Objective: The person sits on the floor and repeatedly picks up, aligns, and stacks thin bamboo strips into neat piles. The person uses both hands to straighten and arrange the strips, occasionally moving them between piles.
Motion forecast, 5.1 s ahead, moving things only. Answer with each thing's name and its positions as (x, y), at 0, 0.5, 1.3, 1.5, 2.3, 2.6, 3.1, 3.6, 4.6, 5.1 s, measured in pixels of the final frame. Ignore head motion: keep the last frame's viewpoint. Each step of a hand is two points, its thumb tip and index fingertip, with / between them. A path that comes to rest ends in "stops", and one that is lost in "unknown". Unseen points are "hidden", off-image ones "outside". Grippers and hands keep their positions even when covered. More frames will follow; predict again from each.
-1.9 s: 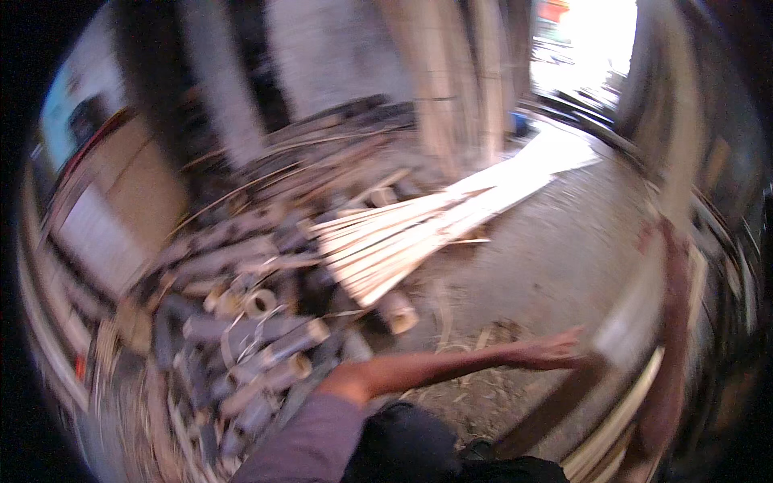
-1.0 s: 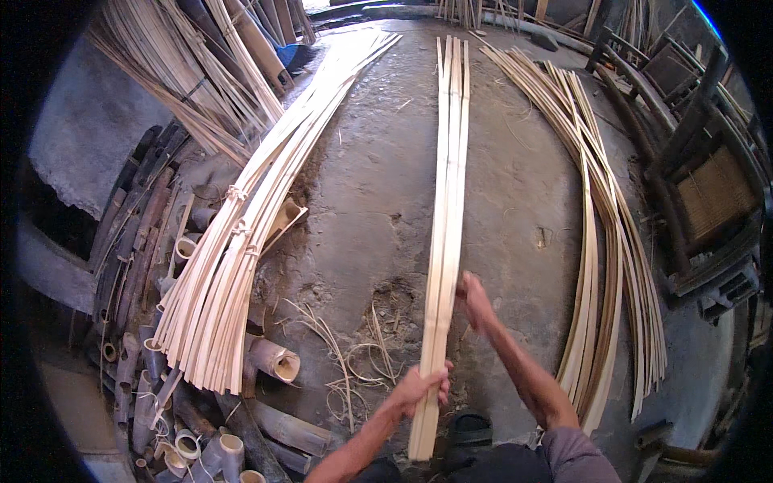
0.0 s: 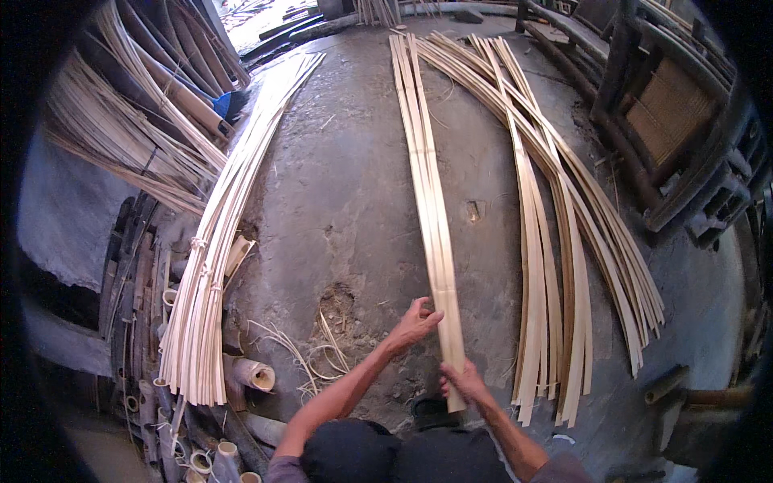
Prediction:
bundle of flat bamboo strips: (431, 205) (426, 247) stops
thin pale bamboo strip: hidden hidden hidden hidden (385, 249) (368, 250) (369, 247) (380, 256) (374, 253) (374, 253)
thin pale bamboo strip: hidden hidden hidden hidden hidden hidden (405, 235) (387, 257) (383, 253) (383, 253)
left hand: (438, 312)/(428, 306) (345, 367)/(341, 340) (361, 388)/(371, 369) (342, 387)/(348, 365) (401, 350)/(411, 348) (379, 357)/(389, 357) (391, 350)/(399, 351) (400, 367)/(407, 372) (395, 372)/(388, 374) (411, 361)/(400, 335)
right hand: (443, 365)/(445, 365) (394, 382)/(392, 374) (435, 403)/(441, 390) (471, 364)/(482, 349) (452, 364)/(458, 356) (493, 354)/(502, 344) (434, 370)/(442, 355) (409, 385)/(417, 368) (486, 348)/(494, 336) (456, 364)/(466, 345)

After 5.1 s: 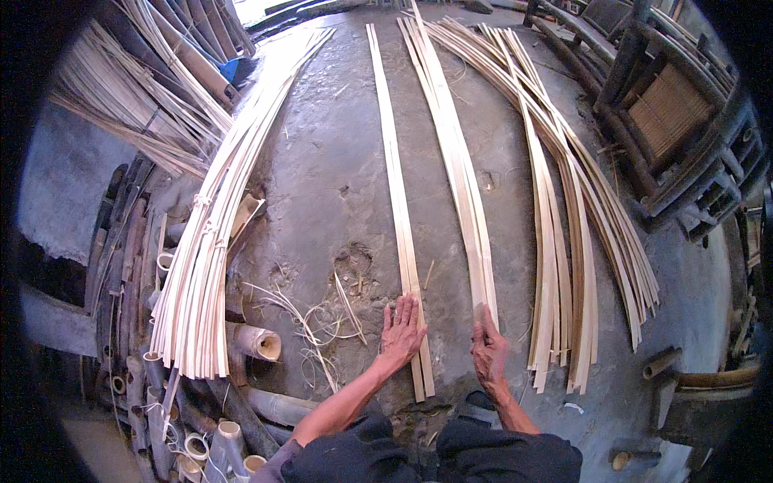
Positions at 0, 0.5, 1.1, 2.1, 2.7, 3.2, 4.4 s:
thin pale bamboo strip: (466, 193) (416, 212) (417, 210) (409, 216) stops
thin pale bamboo strip: hidden hidden hidden (468, 210) (423, 214) (428, 214) (408, 219)
left hand: (424, 328)/(413, 302) (424, 328)/(413, 300) (433, 329)/(427, 301) (442, 337)/(431, 300) (442, 336)/(434, 300) unknown
right hand: (475, 326)/(484, 307) (440, 343)/(446, 327) (436, 347)/(441, 328) (483, 318)/(491, 309) (447, 343)/(453, 326) (450, 353)/(455, 331) (448, 349)/(456, 332)

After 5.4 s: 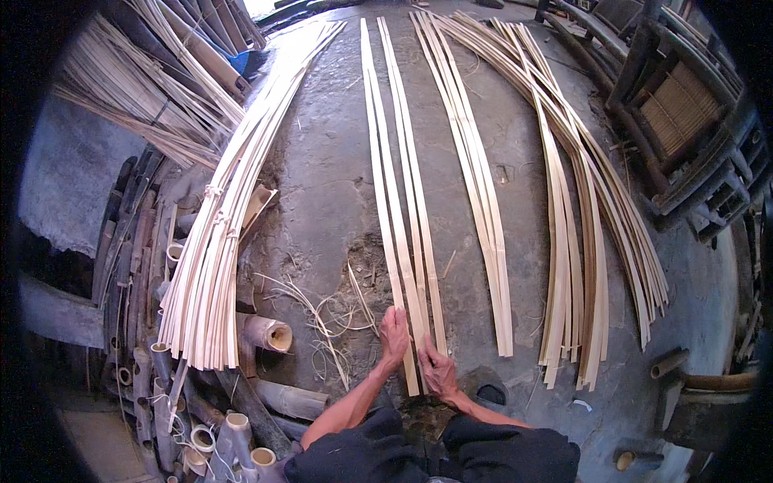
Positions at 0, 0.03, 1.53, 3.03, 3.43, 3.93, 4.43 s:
thin pale bamboo strip: hidden hidden (455, 203) (443, 217) (439, 205) stops
thin pale bamboo strip: hidden hidden hidden hidden hidden (505, 194) (449, 199)
left hand: (401, 306)/(402, 317) (400, 308)/(400, 319) (445, 314)/(437, 284) (447, 316)/(444, 288) (457, 324)/(449, 288) (458, 320)/(450, 284) (457, 327)/(450, 290)
right hand: (421, 350)/(427, 331) (418, 353)/(425, 334) (462, 334)/(470, 318) (456, 341)/(463, 323) (498, 320)/(511, 302) (504, 315)/(516, 300) (461, 334)/(471, 317)

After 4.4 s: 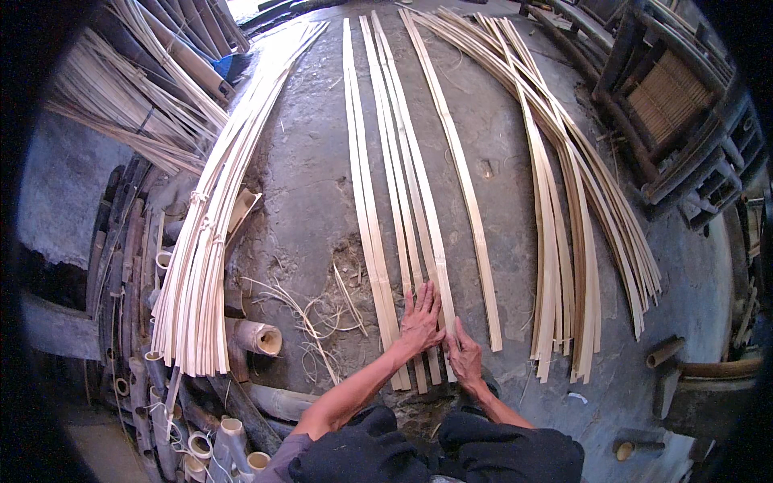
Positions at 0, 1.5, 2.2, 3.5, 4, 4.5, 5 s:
thin pale bamboo strip: (395, 203) (389, 206) (387, 219) (386, 202) stops
thin pale bamboo strip: (429, 199) (419, 214) (419, 214) (438, 200) stops
thin pale bamboo strip: hidden hidden hidden hidden hidden (470, 190) (419, 202)
left hand: (445, 327)/(436, 291) (408, 303)/(387, 283) (406, 304)/(383, 281) (433, 319)/(425, 291) (408, 298)/(410, 282) (430, 316)/(422, 287) (431, 319)/(421, 290)
right hand: (449, 334)/(458, 317) (406, 365)/(414, 333) (409, 364)/(411, 332) (457, 328)/(467, 308) (487, 312)/(498, 298) (478, 317)/(489, 302) (444, 337)/(454, 317)

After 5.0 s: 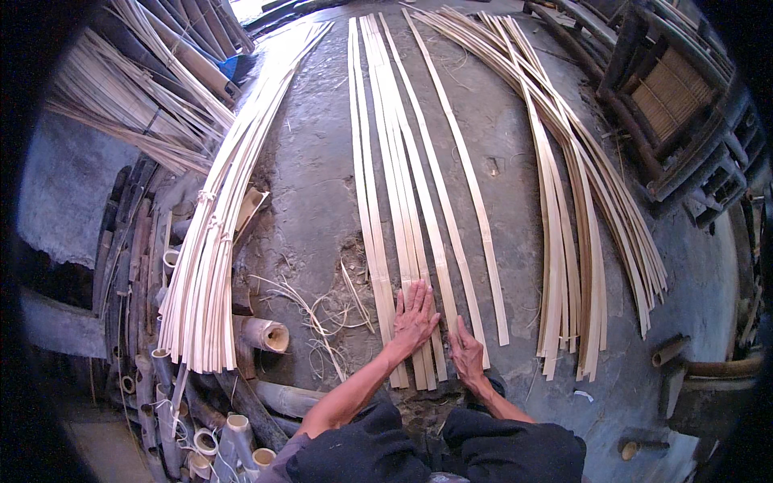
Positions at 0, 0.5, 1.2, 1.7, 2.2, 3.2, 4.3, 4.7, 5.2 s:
thin pale bamboo strip: (361, 199) (361, 199) (361, 199) (361, 199) (361, 199) (345, 202) (339, 203) (348, 201) (348, 201)
thin pale bamboo strip: (372, 199) (372, 199) (372, 199) (372, 199) (372, 199) (351, 201) stops
thin pale bamboo strip: (443, 193) (443, 193) (443, 193) (443, 193) (443, 193) (443, 193) (440, 190) (421, 198) (420, 199)
thin pale bamboo strip: (426, 199) (400, 191) (385, 199) (387, 200) (380, 201) (366, 202) stops
left hand: (438, 316)/(428, 288) (413, 279)/(409, 267) (400, 295)/(402, 287) (406, 302)/(389, 279) (382, 306)/(365, 286) (367, 279)/(371, 271) (378, 292)/(363, 274) (435, 314)/(427, 287) unknown
right hand: (451, 334)/(461, 315) (430, 335)/(437, 312) (404, 355)/(416, 324) (407, 356)/(414, 327) (401, 353)/(413, 324) (382, 359)/(387, 326) (477, 309)/(485, 292) (447, 323)/(457, 302) (439, 325)/(449, 302)

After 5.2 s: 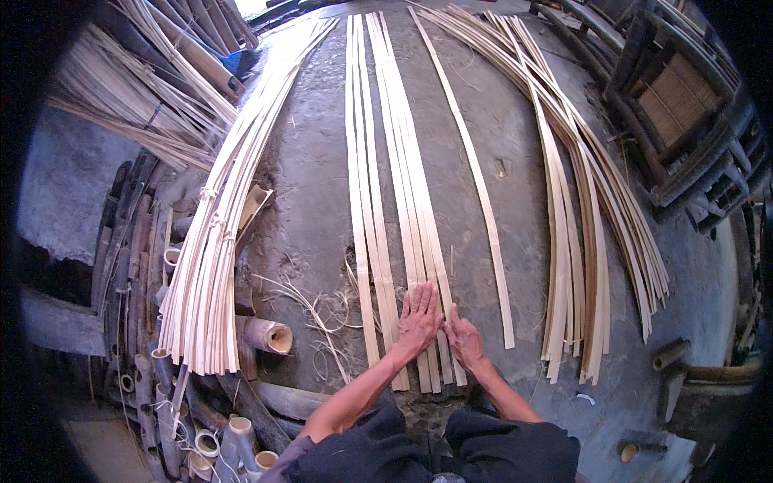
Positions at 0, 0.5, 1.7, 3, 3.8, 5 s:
thin pale bamboo strip: (402, 199) (402, 199) (395, 200) (388, 202) stops
thin pale bamboo strip: (481, 181) (481, 181) (481, 181) (481, 181) (481, 181) (451, 198)
right hand: (445, 326)/(455, 304) (450, 323)/(458, 301) (421, 333)/(427, 306) (418, 336)/(422, 309) (454, 325)/(464, 302) (468, 334)/(475, 318)

